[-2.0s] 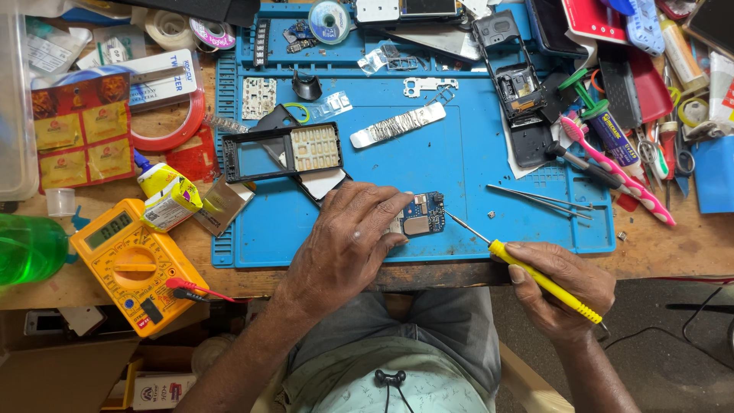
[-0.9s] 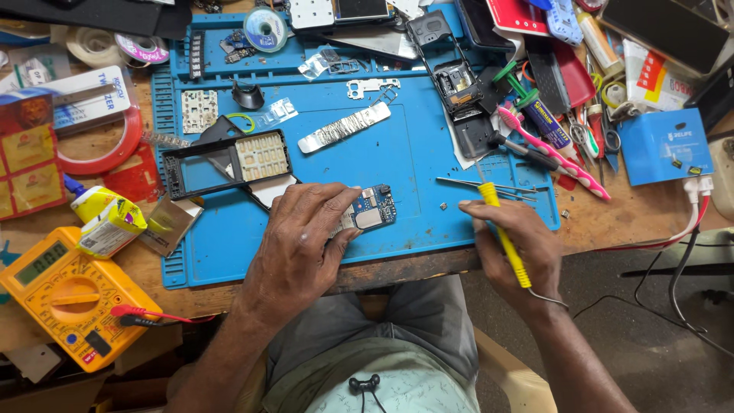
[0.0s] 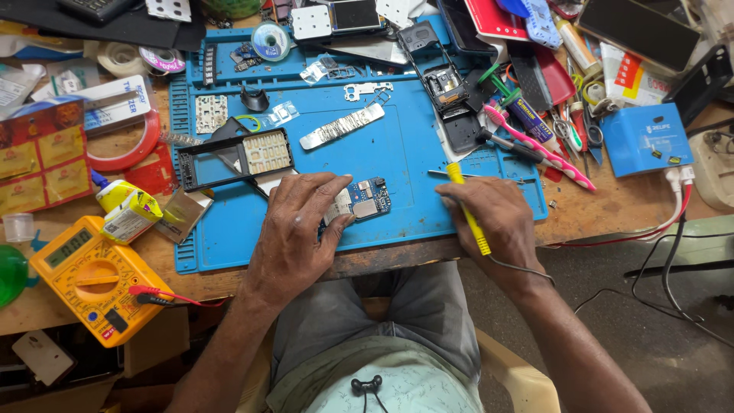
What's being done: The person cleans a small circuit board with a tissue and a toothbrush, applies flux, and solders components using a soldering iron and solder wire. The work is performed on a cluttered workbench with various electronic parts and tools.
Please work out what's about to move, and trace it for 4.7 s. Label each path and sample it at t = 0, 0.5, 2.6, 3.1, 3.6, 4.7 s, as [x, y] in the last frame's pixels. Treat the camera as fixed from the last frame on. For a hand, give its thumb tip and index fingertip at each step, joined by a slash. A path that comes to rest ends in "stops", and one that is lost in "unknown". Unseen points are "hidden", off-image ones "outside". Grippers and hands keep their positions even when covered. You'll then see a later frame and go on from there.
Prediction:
yellow soldering iron: [462, 193] [563, 211] outside hidden hidden hidden
small blue circuit board: [357, 202] [353, 200] [316, 175] [360, 208] [363, 213] [339, 218]
left hand: [350, 220]/[347, 179] [347, 219]/[347, 177] [307, 173]/[325, 135] [341, 223]/[360, 188] [344, 228]/[361, 191] [336, 281]/[328, 241]
right hand: [450, 204]/[446, 187] [519, 210]/[542, 195] outside unknown

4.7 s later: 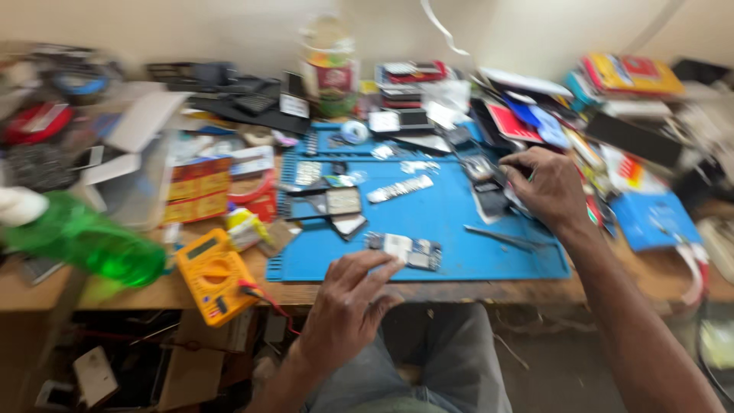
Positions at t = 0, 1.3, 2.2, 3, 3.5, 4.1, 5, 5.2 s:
white tissue: hidden [418, 85] [132, 131] [95, 153] [146, 155] [508, 222] [452, 244] [454, 242]
left hand: [397, 296]/[395, 261] [311, 255]/[301, 213] [73, 193]/outside [120, 193]/[8, 165] [123, 203]/outside [412, 263]/[417, 229] stops
right hand: [502, 171]/[500, 161] [429, 68]/[427, 57] [141, 115]/[142, 104] [78, 155]/[65, 152] [163, 158]/[147, 154] [519, 250]/[509, 231] [446, 296]/[435, 250] [448, 298]/[436, 252]

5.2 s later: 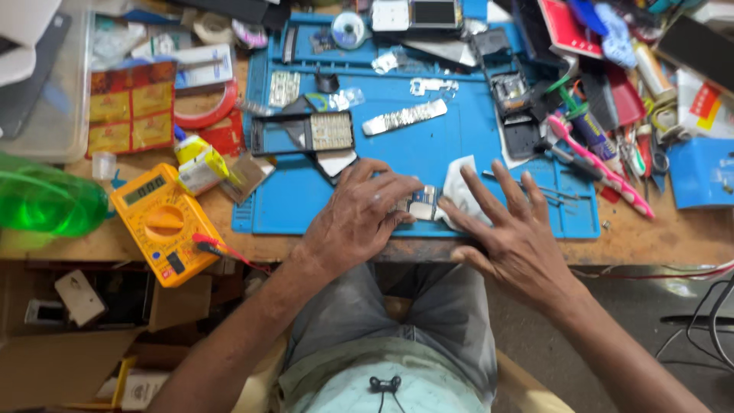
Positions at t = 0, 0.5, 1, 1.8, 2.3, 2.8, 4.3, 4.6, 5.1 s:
small blue circuit board: [417, 202] [419, 204] [421, 205] [423, 205] [421, 200] [418, 195] [346, 256] stops
white tissue: [461, 188] [461, 194] [477, 205] [461, 198] [467, 218] [511, 178] stops
pink toothbrush: [601, 168] [601, 168] [601, 168] [601, 168] [601, 168] [584, 153] [368, 186] [59, 119] outside
left hand: [410, 220]/[418, 183] [409, 217]/[419, 182] [408, 219]/[419, 184] [414, 222]/[420, 183] [412, 224]/[418, 181] [404, 215]/[407, 170] [217, 270]/[193, 243] outside outside
right hand: [449, 260]/[441, 204] [453, 253]/[445, 207] [496, 210]/[489, 196] [492, 224]/[467, 206] [474, 208]/[475, 186] [619, 171]/[618, 156] [377, 189]/[355, 157] [78, 136]/[36, 76] outside

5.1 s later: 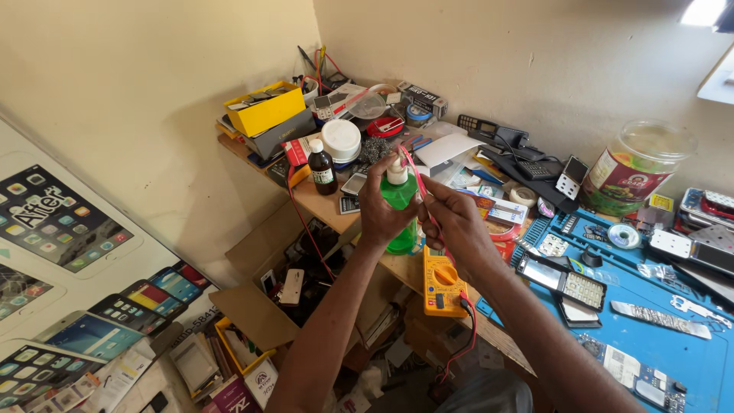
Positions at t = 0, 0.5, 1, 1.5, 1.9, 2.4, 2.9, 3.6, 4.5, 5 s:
small blue circuit board: [631, 374] [631, 374] [631, 374] [662, 383] [666, 383] [664, 382] [661, 381] [665, 380] [667, 380] [670, 384]
pink toothbrush: [422, 193] [427, 195] [521, 251] outside outside outside outside outside outside outside
left hand: [421, 190]/[393, 152] [426, 191]/[394, 150] [433, 230]/[397, 196] [632, 397]/[654, 367] [627, 398]/[650, 369] [628, 397]/[653, 368] stops
right hand: [426, 198]/[415, 177] [429, 193]/[414, 174] [531, 288]/[528, 249] outside outside outside outside outside outside outside

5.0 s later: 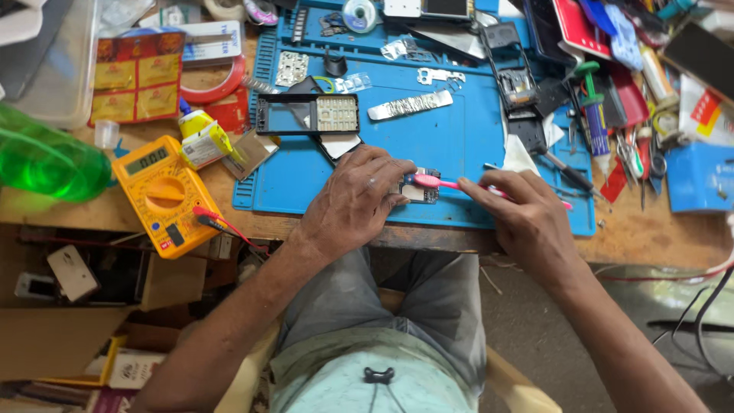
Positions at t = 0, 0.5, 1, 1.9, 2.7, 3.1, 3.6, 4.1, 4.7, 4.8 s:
pink toothbrush: [484, 190] [477, 206] [461, 206] [459, 208] [492, 201] [593, 190] [687, 137] [675, 122] [653, 148] [653, 148]
left hand: [403, 199]/[412, 162] [405, 200]/[412, 163] [404, 198]/[410, 163] [403, 202]/[412, 167] [405, 199]/[411, 162] [402, 204]/[415, 166] [397, 201]/[415, 167] [398, 191]/[432, 169] [379, 176]/[438, 162] [385, 178]/[438, 163]
right hand: [508, 214]/[469, 185] [489, 247]/[466, 202] [488, 254]/[466, 208] [490, 247]/[468, 204] [514, 238]/[484, 198] [600, 213]/[604, 181] [687, 177]/[696, 155] [682, 143]/[694, 124] [537, 214]/[547, 191] [532, 216]/[541, 192]

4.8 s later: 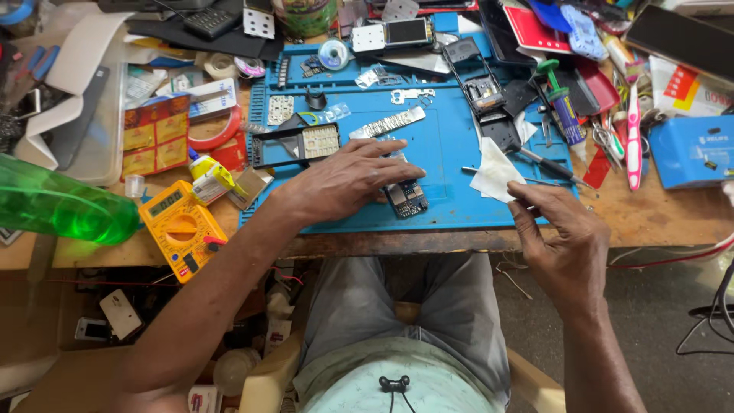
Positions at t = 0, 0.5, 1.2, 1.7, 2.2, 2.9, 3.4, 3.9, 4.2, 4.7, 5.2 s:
small blue circuit board: [401, 188] [397, 185] [377, 186] [377, 186] [397, 189] stops
flux syringe with green plunger: [562, 108] [562, 108] [562, 108] [597, 127] [514, 162] [494, 177] stops
left hand: [374, 191]/[419, 170] [394, 202]/[396, 165] [318, 203]/[306, 175] [352, 205]/[344, 175] [388, 205]/[397, 167] [394, 214]/[400, 189] stops
right hand: [513, 207]/[516, 184] [505, 165]/[504, 143] [653, 113]/[663, 98] [600, 142]/[623, 85] [513, 170]/[616, 142] [492, 187]/[568, 173] [491, 191]/[565, 177] [487, 191]/[562, 178] stops

